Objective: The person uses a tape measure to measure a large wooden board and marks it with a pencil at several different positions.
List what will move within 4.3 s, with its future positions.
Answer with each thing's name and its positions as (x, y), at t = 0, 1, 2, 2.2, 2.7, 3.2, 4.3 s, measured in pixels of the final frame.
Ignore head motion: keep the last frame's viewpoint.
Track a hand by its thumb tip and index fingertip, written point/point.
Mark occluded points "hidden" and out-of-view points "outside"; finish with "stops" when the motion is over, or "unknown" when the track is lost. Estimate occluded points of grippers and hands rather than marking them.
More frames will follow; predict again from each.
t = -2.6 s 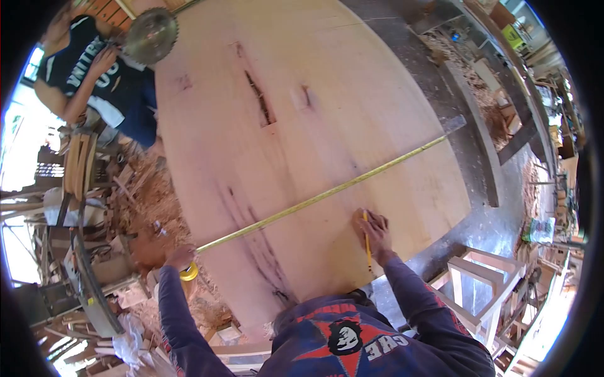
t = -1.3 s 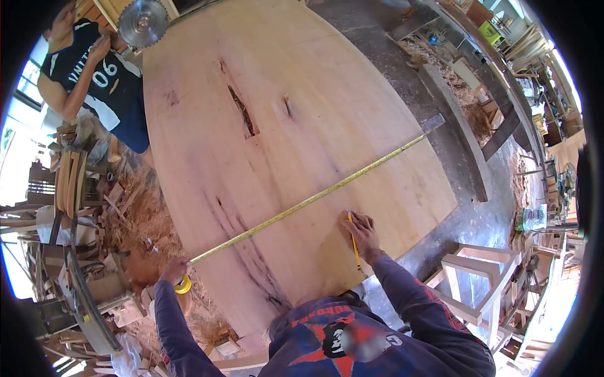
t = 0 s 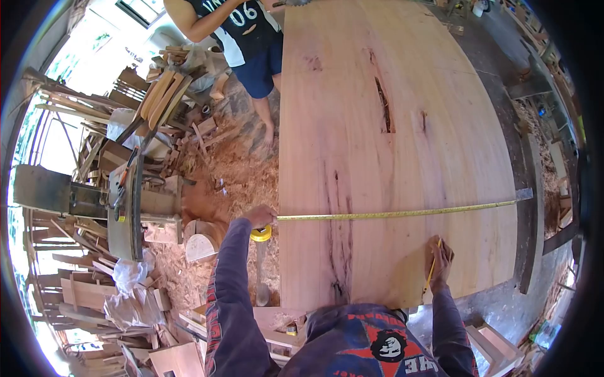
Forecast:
yellow pencil: (432, 266) (433, 266) (431, 267) (431, 267) (431, 267) (431, 267) (460, 224)
right hand: (433, 254)/(434, 245) (433, 253)/(434, 245) (432, 254)/(433, 244) (433, 254)/(434, 245) (431, 253)/(432, 245) (432, 253)/(432, 245) (441, 219)/(442, 217)

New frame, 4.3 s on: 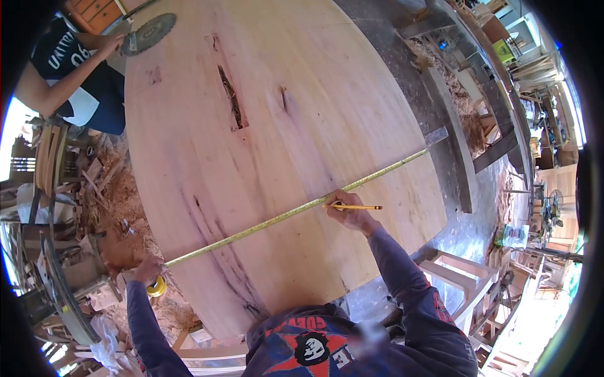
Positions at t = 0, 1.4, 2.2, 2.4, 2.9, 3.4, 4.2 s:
yellow pencil: (356, 207) (351, 195) (357, 201) stops

